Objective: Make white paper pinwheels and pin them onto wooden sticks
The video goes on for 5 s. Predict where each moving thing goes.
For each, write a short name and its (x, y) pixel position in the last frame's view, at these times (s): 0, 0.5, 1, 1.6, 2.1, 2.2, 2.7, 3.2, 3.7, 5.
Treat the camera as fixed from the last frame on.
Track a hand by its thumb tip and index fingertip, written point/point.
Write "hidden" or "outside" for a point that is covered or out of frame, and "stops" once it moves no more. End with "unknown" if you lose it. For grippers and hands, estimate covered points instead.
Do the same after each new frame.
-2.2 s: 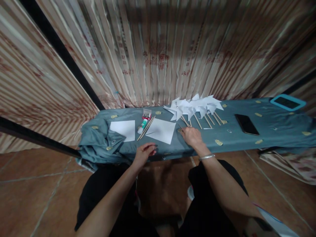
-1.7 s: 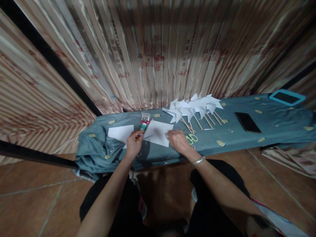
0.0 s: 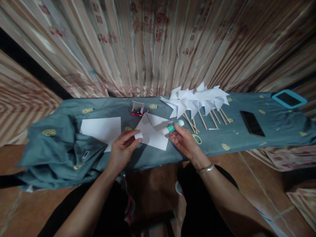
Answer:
green and white glue stick: (172, 127) (169, 119) (162, 121) (159, 121) (157, 121) (157, 121) (156, 123) (157, 124) (160, 123) (164, 119)
white glue stick cap: (138, 136) (133, 129) (128, 124) stops
left hand: (141, 139)/(140, 132) (130, 126)/(133, 117) (158, 147)/(160, 134) (159, 147)/(159, 135) stops
right hand: (174, 123)/(172, 127) (163, 122)/(165, 121) (158, 126)/(160, 124) (156, 127)/(159, 125) (154, 127)/(158, 125) (154, 127)/(157, 125) (153, 129)/(156, 127) (155, 130)/(157, 128) (156, 129)/(158, 126) (161, 121)/(161, 122)

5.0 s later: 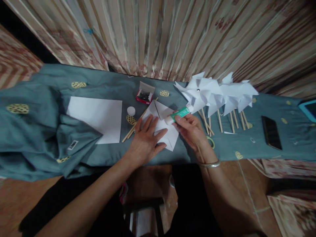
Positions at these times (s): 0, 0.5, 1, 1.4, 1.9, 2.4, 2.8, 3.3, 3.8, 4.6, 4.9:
green and white glue stick: (180, 114) (190, 114) (186, 122) (180, 128) (177, 129) (167, 135) (129, 115) (133, 117) stops
white glue stick cap: (131, 111) (131, 111) (134, 111) (155, 128) (154, 128) (150, 136) (114, 119) (119, 124) stops
white paper square with diagonal cuts: (160, 124) (160, 124) (160, 124) (160, 124) (160, 124) (160, 124) (160, 124) (160, 124) (161, 125) (165, 132) (165, 132)
left hand: (164, 145)/(166, 131) (164, 141)/(164, 123) (138, 116)/(136, 107) (159, 135)/(154, 122) (159, 136)/(154, 123) (162, 144)/(157, 131) (125, 120)/(121, 113) (157, 147)/(163, 141) (163, 146)/(165, 144) (163, 153)/(170, 147) (164, 152)/(169, 146)
right hand: (175, 116)/(174, 116) (195, 110)/(189, 113) (189, 123)/(186, 120) (185, 131)/(182, 124) (181, 133)/(179, 126) (168, 140)/(167, 131) (173, 131)/(173, 123) (176, 142)/(166, 135) (174, 146)/(168, 137) (172, 142)/(171, 141) (172, 143)/(171, 142)

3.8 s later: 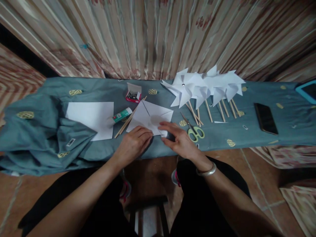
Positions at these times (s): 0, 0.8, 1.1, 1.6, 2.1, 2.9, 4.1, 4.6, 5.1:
white paper square with diagonal cuts: (151, 120) (155, 127) (155, 127) (155, 127) (155, 127) (156, 127) (154, 128) (165, 132) (164, 131)
left hand: (151, 139)/(154, 137) (152, 145)/(158, 139) (153, 144)/(157, 139) (153, 143)/(156, 138) (153, 143)/(156, 138) (153, 143)/(156, 139) (157, 148)/(159, 146) (165, 154)/(168, 153) (162, 151)/(163, 150)
right hand: (163, 139)/(157, 131) (160, 135)/(159, 134) (161, 135)/(159, 134) (164, 134)/(157, 130) (161, 137)/(154, 130) (169, 128)/(164, 114) (175, 131)/(174, 125) (194, 137)/(185, 129) (170, 141)/(170, 134)

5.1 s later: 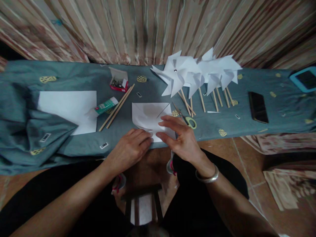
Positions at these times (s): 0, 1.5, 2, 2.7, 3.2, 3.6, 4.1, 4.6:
left hand: (150, 144)/(152, 143) (134, 139)/(137, 129) (153, 142)/(154, 141) (143, 143)/(151, 138) (147, 144)/(154, 138) stops
right hand: (159, 134)/(158, 126) (164, 111)/(158, 108) (173, 119)/(167, 117) (160, 133)/(157, 134) (156, 129)/(155, 127) (157, 127)/(156, 128) (155, 128)/(155, 128) (156, 129)/(150, 125)

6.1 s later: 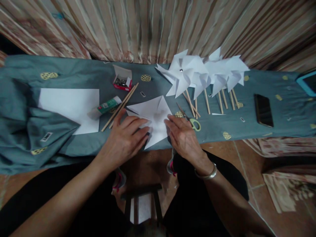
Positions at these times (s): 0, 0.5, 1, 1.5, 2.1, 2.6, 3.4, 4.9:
left hand: (146, 136)/(150, 131) (150, 141)/(154, 140) (143, 142)/(150, 140) (143, 142)/(149, 141) (147, 144)/(155, 137) (149, 144)/(153, 139) (149, 144)/(153, 140) (148, 141)/(151, 141)
right hand: (170, 129)/(164, 121) (174, 131)/(165, 122) (172, 135)/(165, 130) (165, 136)/(159, 133) (159, 127)/(157, 122) (157, 127)/(156, 124) (156, 127)/(153, 126) (153, 129)/(152, 129)

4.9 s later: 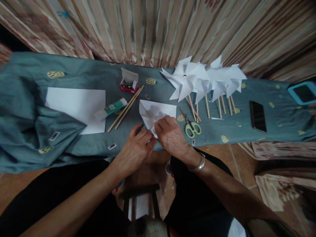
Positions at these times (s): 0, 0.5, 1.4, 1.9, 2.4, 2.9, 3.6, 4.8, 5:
left hand: (153, 143)/(156, 142) (154, 142)/(156, 142) (153, 140)/(155, 138) (138, 128)/(144, 125) (158, 142)/(159, 141) (156, 147)/(157, 146) (155, 147)/(156, 148) stops
right hand: (157, 131)/(156, 131) (157, 130)/(156, 131) (176, 116)/(168, 105) (177, 127)/(169, 122) (181, 131)/(170, 126) (174, 137)/(171, 136) (162, 128)/(160, 131) stops

